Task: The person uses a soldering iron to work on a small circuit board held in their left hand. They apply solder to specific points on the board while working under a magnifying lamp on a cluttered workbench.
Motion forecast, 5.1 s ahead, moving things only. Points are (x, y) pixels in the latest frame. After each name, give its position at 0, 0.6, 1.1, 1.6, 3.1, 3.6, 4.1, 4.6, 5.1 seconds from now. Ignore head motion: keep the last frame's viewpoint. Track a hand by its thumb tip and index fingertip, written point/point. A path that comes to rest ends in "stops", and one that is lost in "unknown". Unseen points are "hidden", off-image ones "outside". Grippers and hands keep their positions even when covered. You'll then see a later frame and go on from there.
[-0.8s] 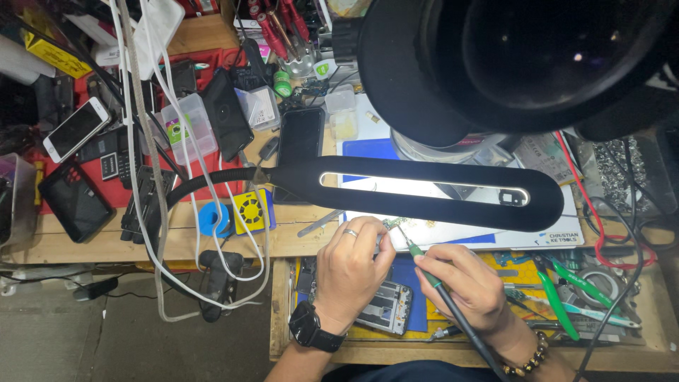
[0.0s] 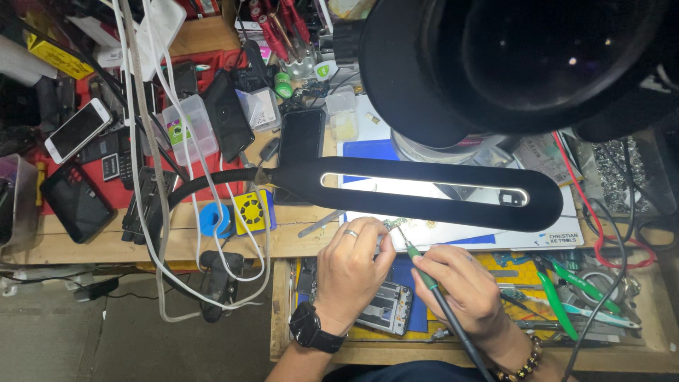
green-handled soldering iron: (439, 296) (439, 297) (442, 295) (464, 276) (489, 271) (495, 337) stops
left hand: (386, 237)/(381, 236) (386, 237)/(382, 234) (387, 235)/(382, 233) (383, 232)/(378, 231) (388, 240)/(385, 234) (431, 265)/(429, 259) (329, 208)/(327, 201) (329, 126)/(328, 128) (331, 140)/(331, 140)
right hand: (414, 273)/(420, 257) (415, 274)/(420, 258) (416, 273)/(421, 256) (436, 262)/(440, 243) (452, 261)/(458, 247) (462, 331)/(467, 315) stops

